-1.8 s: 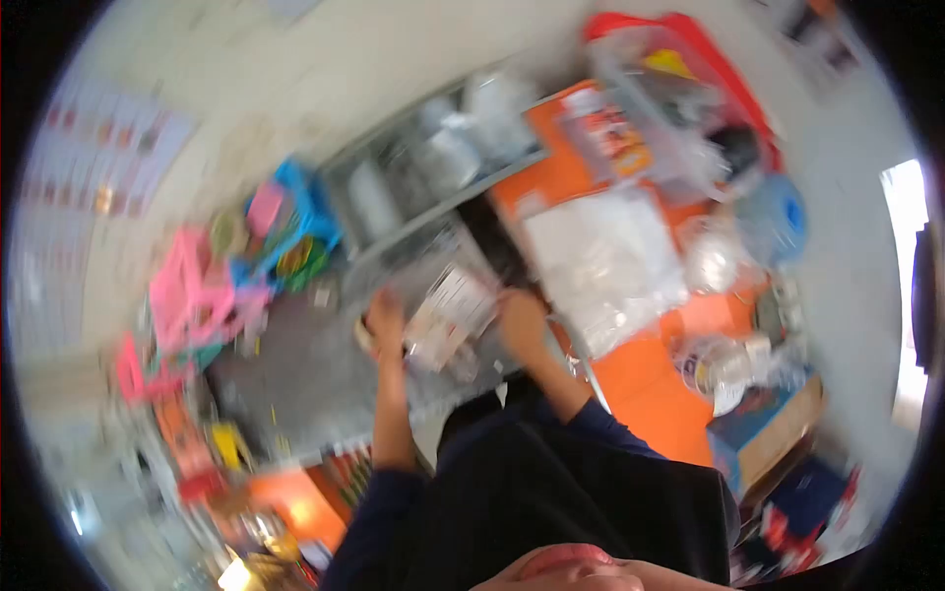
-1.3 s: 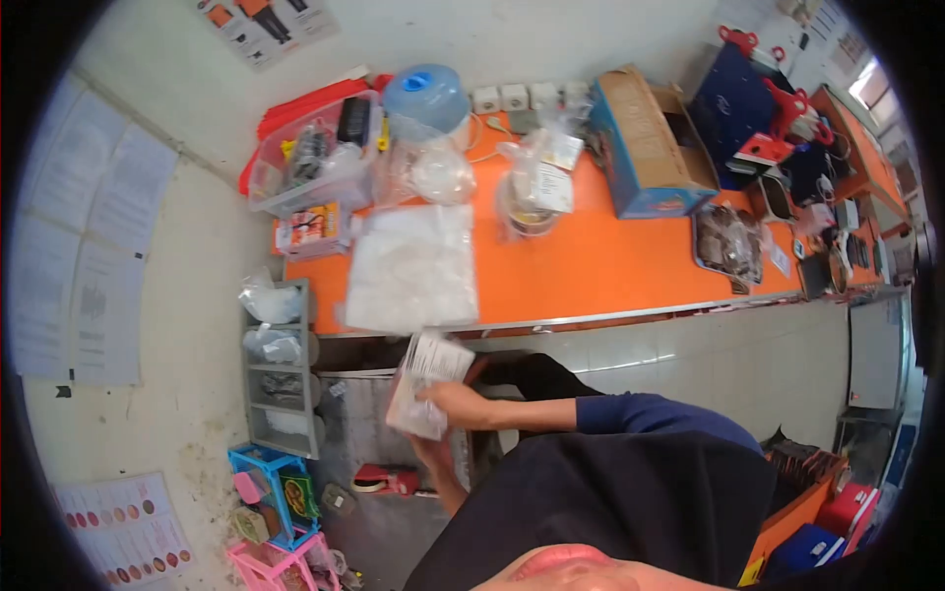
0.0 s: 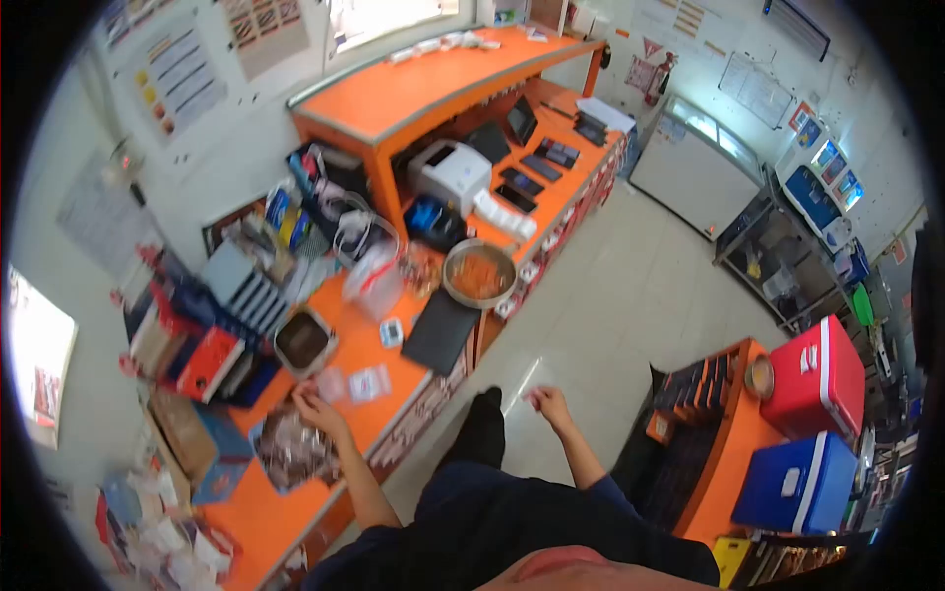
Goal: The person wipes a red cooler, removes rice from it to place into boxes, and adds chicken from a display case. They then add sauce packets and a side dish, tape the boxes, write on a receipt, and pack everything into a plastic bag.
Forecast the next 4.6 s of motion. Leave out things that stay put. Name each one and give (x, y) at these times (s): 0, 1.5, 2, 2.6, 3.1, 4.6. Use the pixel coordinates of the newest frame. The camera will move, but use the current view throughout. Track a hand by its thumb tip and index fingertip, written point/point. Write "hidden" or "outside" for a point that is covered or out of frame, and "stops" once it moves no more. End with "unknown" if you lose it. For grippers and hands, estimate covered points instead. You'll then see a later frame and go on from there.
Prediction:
round steel bowl: (478, 273) (476, 290) (528, 311) (549, 458) outside hidden
bunch of orange sauce packets: (478, 275) (486, 258) (548, 274) (582, 461) outside hidden
left hand: (311, 386)/(311, 380) (505, 281)/(487, 295) (556, 323)/(538, 339) (597, 462)/(576, 492) outside unknown
right hand: (533, 385)/(525, 394) (501, 164)/(492, 153) (530, 273)/(510, 272) (571, 449)/(538, 474) outside unknown

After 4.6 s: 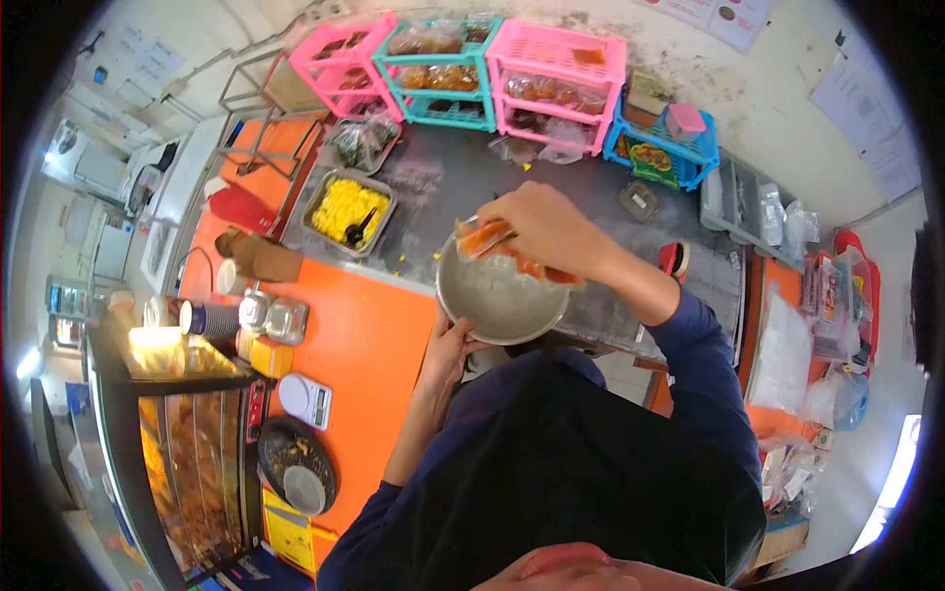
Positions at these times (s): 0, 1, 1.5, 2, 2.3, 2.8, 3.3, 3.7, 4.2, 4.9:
round steel bowl: (503, 281) (529, 176) (526, 182) (518, 190) (522, 194) (531, 194) (524, 201) (518, 208) (516, 204) (512, 192)
bunch of orange sauce packets: (509, 251) (547, 143) (528, 177) (522, 180) (522, 183) (533, 185) (530, 205) (522, 210) (505, 200) (495, 87)
single orange sauce packet: (589, 56) (589, 56) (582, 52) (587, 55) (654, 92) hidden hidden hidden hidden hidden
left hand: (472, 315)/(453, 283) (502, 205)/(484, 184) (504, 211)/(487, 191) (497, 219)/(479, 200) (498, 224)/(478, 205) (507, 227)/(485, 202) (503, 234)/(476, 210) (498, 244)/(471, 219) (496, 242)/(468, 215) (493, 228)/(465, 202)
right hand: (511, 237)/(496, 220) (539, 149)/(526, 137) (579, 43)/(576, 39) (597, 52)/(592, 43) (662, 90)/(666, 85) (543, 165)/(512, 136) (544, 213)/(498, 192) (535, 219)/(488, 200) (513, 196)/(492, 190) (533, 107)/(516, 90)

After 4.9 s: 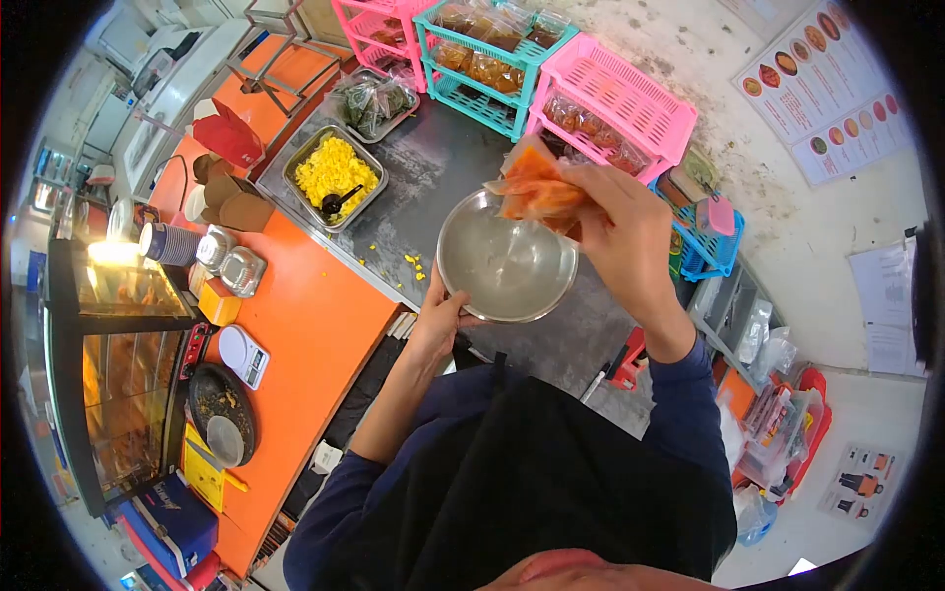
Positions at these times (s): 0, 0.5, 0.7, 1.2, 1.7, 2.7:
round steel bowl: (506, 254) (496, 252) (494, 253) (463, 259) (355, 339) outside
bunch of orange sauce packets: (537, 189) (529, 228) (523, 236) (681, 84) (647, 125) hidden
left hand: (471, 289)/(452, 243) (463, 292)/(444, 246) (461, 292)/(441, 247) (431, 304)/(405, 260) (348, 397)/(316, 367) outside
right hand: (573, 203)/(563, 178) (563, 239)/(559, 212) (553, 244)/(549, 217) (686, 82)/(695, 82) (538, 150)/(538, 140) outside

